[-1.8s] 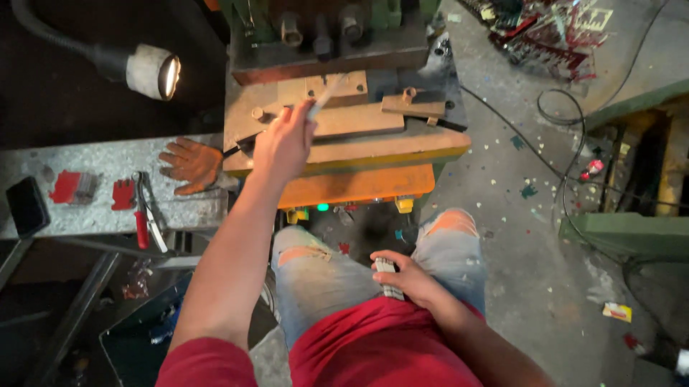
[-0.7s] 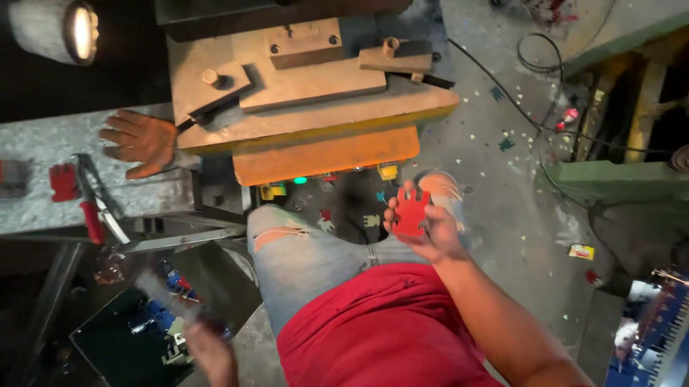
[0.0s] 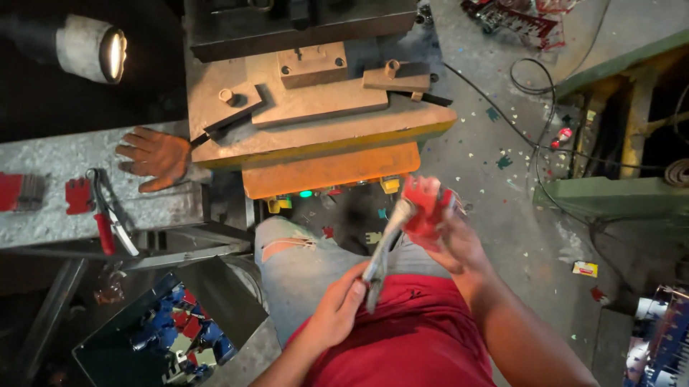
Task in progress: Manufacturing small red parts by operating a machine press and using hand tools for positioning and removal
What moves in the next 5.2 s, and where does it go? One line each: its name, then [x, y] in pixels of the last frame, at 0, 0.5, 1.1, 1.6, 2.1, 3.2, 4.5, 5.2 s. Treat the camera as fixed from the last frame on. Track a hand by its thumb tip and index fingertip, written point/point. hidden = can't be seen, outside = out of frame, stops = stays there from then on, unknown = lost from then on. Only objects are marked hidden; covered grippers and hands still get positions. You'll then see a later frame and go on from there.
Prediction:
metal pliers with red grip: [379, 258] [294, 87] [292, 76] [307, 78] [279, 85] [333, 181] [301, 78] [146, 340]
stack of red notched metal blanks: [427, 218] [386, 246] [389, 248] [387, 247] [390, 245] [393, 247] [394, 246] [400, 229]
red notched metal piece: [420, 195] [309, 55] [308, 46] [317, 48] [314, 45] hidden [297, 46] [109, 302]
left hand: [359, 283]/[374, 266] [297, 115]/[298, 115] [290, 94]/[291, 95] [307, 103]/[305, 103] [287, 111]/[288, 104] [328, 211]/[328, 186] [293, 110]/[284, 86] [173, 343]/[172, 344]
right hand: [444, 214]/[429, 185] [376, 247]/[377, 227] [376, 245]/[377, 225] [376, 246]/[375, 226] [377, 244]/[377, 224] [379, 247]/[379, 226] [383, 241]/[384, 223] [416, 217]/[396, 202]

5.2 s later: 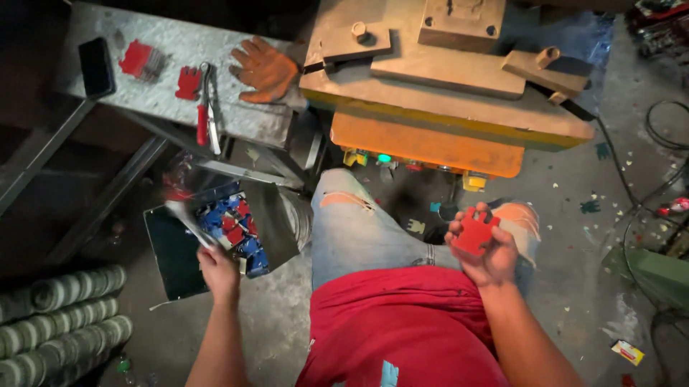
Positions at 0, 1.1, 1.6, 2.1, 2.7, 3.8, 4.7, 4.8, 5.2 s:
metal pliers with red grip: [196, 231] [425, 145] [459, 50] [457, 46] [401, 162] [452, 40] [401, 57] [395, 56] [430, 242]
stack of red notched metal blanks: [474, 234] [612, 353] hidden hidden [500, 306] [441, 245] [460, 245] [457, 245] [493, 224]
red notched metal piece: hidden [452, 78] [469, 15] [472, 15] [468, 15] hidden [414, 3] [409, 10] [409, 10]
left hand: [216, 244]/[214, 244] [408, 181]/[415, 169] [449, 77]/[441, 76] [450, 66]/[445, 68] [395, 197]/[398, 177] [425, 71]/[427, 42] [384, 96]/[388, 84] [384, 100]/[389, 84] [390, 259]/[404, 248]
right hand: [497, 230]/[481, 207] [605, 352]/[622, 325] unknown

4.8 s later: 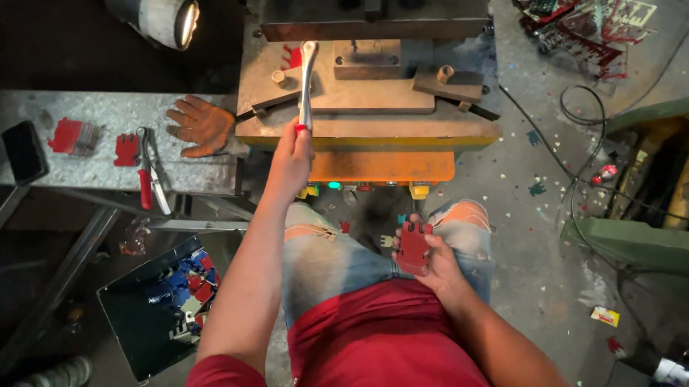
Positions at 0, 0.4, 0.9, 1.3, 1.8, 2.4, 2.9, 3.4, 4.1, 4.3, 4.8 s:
metal pliers with red grip: [306, 95] [384, 251] [344, 167] [343, 89] [341, 82] [345, 78] [301, 82] [286, 109] [178, 276] [214, 302] [351, 123]
stack of red notched metal blanks: [413, 247] [437, 220] [433, 239] [411, 269] [421, 266] [422, 266] [426, 264] [421, 261] [435, 242] stops
red notched metal piece: [293, 57] [293, 57] [293, 57] [293, 57] [293, 57] [293, 57] [293, 57] [292, 53] [145, 231] hidden hidden
red notched metal piece: hidden [442, 205] [367, 101] [361, 51] [367, 51] [370, 50] [364, 47] [364, 47] [364, 47] hidden hidden
left hand: [306, 134]/[309, 119] [350, 277]/[362, 263] [332, 215]/[336, 200] [332, 123]/[333, 113] [333, 113]/[332, 101] [335, 104]/[333, 99] [307, 92]/[318, 96] [284, 124]/[293, 113] [218, 301]/[189, 290] [227, 315]/[219, 312] [327, 164]/[329, 136]
right hand: [429, 235]/[414, 215] [457, 212]/[447, 193] [429, 237]/[429, 226] [405, 289]/[395, 252] [407, 278]/[404, 243] [408, 273]/[405, 249] [413, 271]/[409, 248] [411, 269]/[407, 246] [433, 234]/[433, 219] stops

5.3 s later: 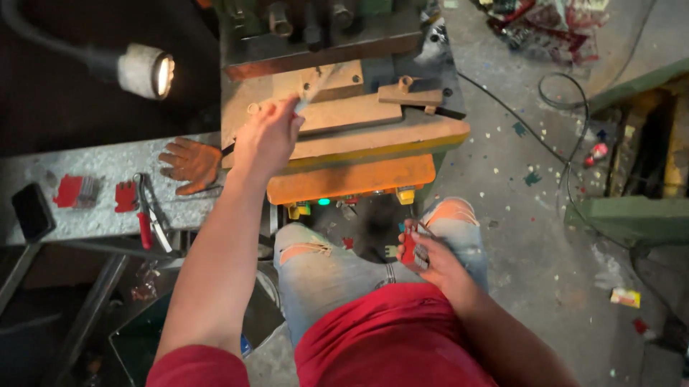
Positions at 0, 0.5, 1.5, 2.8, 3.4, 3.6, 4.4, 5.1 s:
metal pliers with red grip: [309, 95] [295, 109] [305, 264] [312, 98] [323, 198] [327, 200] [326, 129] [321, 99]
stack of red notched metal blanks: [412, 246] [420, 243] [387, 216] [397, 264] [396, 262] [398, 260] [400, 262] [399, 266]
left hand: [300, 123]/[295, 99] [285, 136]/[282, 122] [295, 311]/[294, 290] [303, 115]/[305, 113] [334, 230]/[328, 213] [336, 233]/[329, 215] [318, 164]/[315, 144] [315, 124]/[309, 102]
right hand: [413, 233]/[408, 222] [433, 231]/[419, 217] [406, 206]/[385, 192] [385, 261]/[385, 243] stops

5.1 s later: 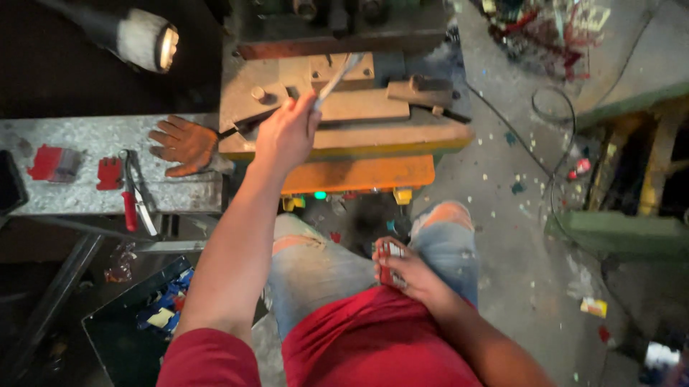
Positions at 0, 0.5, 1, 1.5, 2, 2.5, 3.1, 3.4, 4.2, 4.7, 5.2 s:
metal pliers with red grip: [328, 89] [332, 88] [334, 86] [312, 95] [278, 122] [167, 340] [358, 245] [321, 118] [319, 86] [311, 194] [332, 195]
stack of red notched metal blanks: [390, 264] [391, 263] [390, 256] [389, 259] [393, 255] [386, 253] [402, 226] [393, 260] [392, 263] [390, 264] [402, 255]
red notched metal piece: hidden hidden hidden [308, 66] [291, 68] [151, 314] hidden hidden hidden hidden hidden
red notched metal piece: hidden hidden hidden hidden hidden hidden [391, 197] [329, 64] [336, 60] stops
left hand: [320, 115]/[315, 91] [322, 115]/[320, 89] [322, 118]/[319, 97] [304, 123]/[308, 108] [260, 126]/[285, 125] [169, 341]/[184, 336] [341, 282]/[349, 260] [315, 160]/[322, 141] [315, 101]/[314, 99] [317, 221]/[313, 213] [327, 224]/[329, 207]
right hand: [379, 258]/[378, 242] [380, 258]/[379, 242] [379, 256]/[377, 239] [379, 254]/[379, 239] [400, 240]/[387, 233] [403, 241]/[381, 224] [418, 210]/[404, 201] [380, 270]/[380, 249] [385, 275]/[377, 248] [384, 283]/[375, 254] [393, 263]/[387, 239]

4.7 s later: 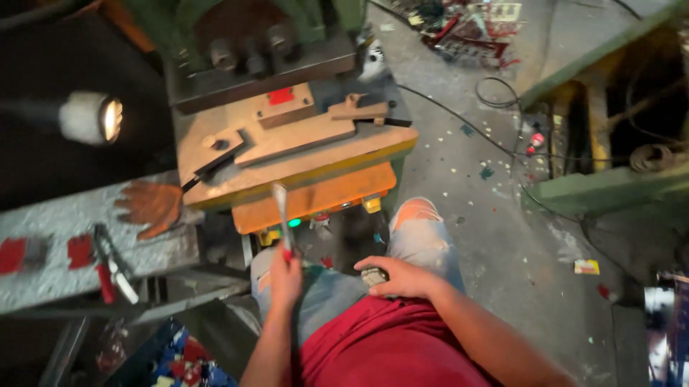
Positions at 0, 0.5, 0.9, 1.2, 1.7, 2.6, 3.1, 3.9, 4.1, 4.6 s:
metal pliers with red grip: [285, 226] [306, 223] [288, 171] [281, 126] [275, 119] [248, 155] [362, 268] [278, 132] [280, 131] [245, 134]
stack of red notched metal blanks: [375, 277] [385, 266] [386, 276] [387, 278] [388, 267] [394, 254] [399, 239] hidden hidden hidden
red notched metal piece: [281, 96] [281, 96] hidden hidden hidden [231, 118] [243, 122] stops
red notched metal piece: hidden hidden hidden hidden hidden hidden [397, 211] [289, 103] [293, 104] [284, 99]
left hand: [296, 251]/[292, 244] [306, 252]/[305, 235] [283, 199]/[283, 181] [279, 155]/[272, 136] [270, 148]/[262, 129] [243, 187]/[257, 190] [338, 291]/[353, 282] [281, 150]/[278, 147] [278, 151]/[279, 152] [245, 155]/[247, 152]
right hand: [372, 298]/[359, 271] [378, 276]/[368, 253] [375, 285]/[365, 261] [375, 286]/[365, 263] [380, 272]/[373, 250] [401, 247]/[388, 229] [409, 219]/[394, 198] outside [500, 375]/outside outside

